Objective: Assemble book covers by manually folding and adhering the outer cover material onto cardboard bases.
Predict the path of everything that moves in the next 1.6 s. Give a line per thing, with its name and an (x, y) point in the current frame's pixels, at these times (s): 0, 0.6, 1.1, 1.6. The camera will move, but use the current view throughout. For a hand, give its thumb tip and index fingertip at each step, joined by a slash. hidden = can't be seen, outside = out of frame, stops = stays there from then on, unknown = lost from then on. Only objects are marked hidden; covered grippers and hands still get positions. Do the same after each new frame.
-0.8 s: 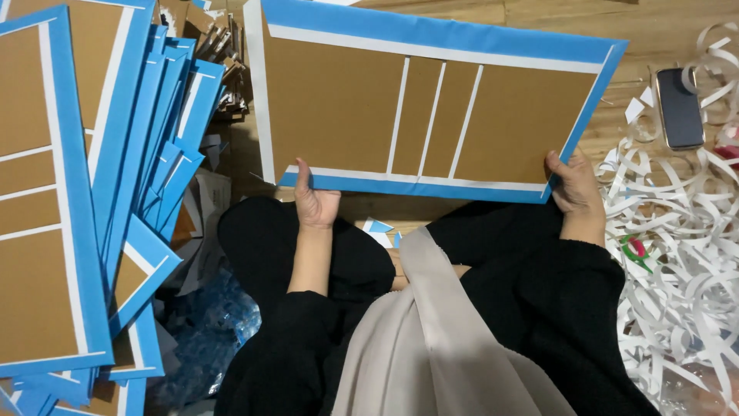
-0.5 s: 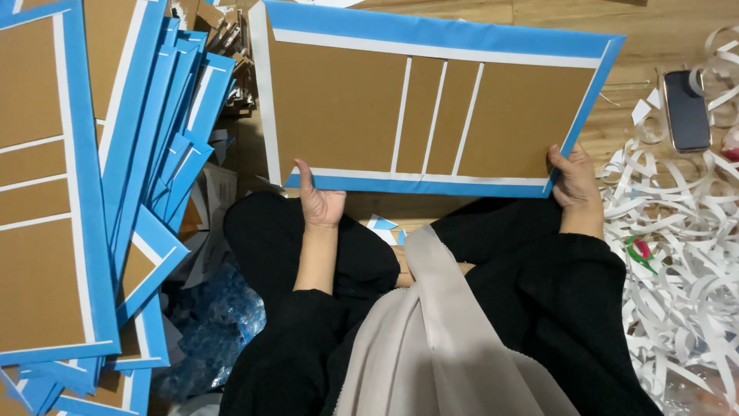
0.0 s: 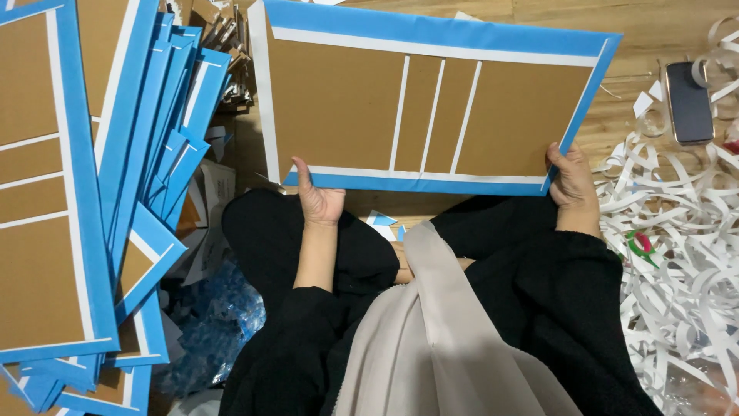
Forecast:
cardboard book cover with blue edges: (432, 109) (440, 105) (450, 103) (450, 97)
left hand: (291, 152)/(313, 137) (259, 152)/(268, 136) (299, 155)/(296, 149) (302, 154)/(298, 147)
right hand: (547, 138)/(552, 141) (566, 132)/(559, 127) (589, 129)/(585, 106) (595, 118)/(592, 93)

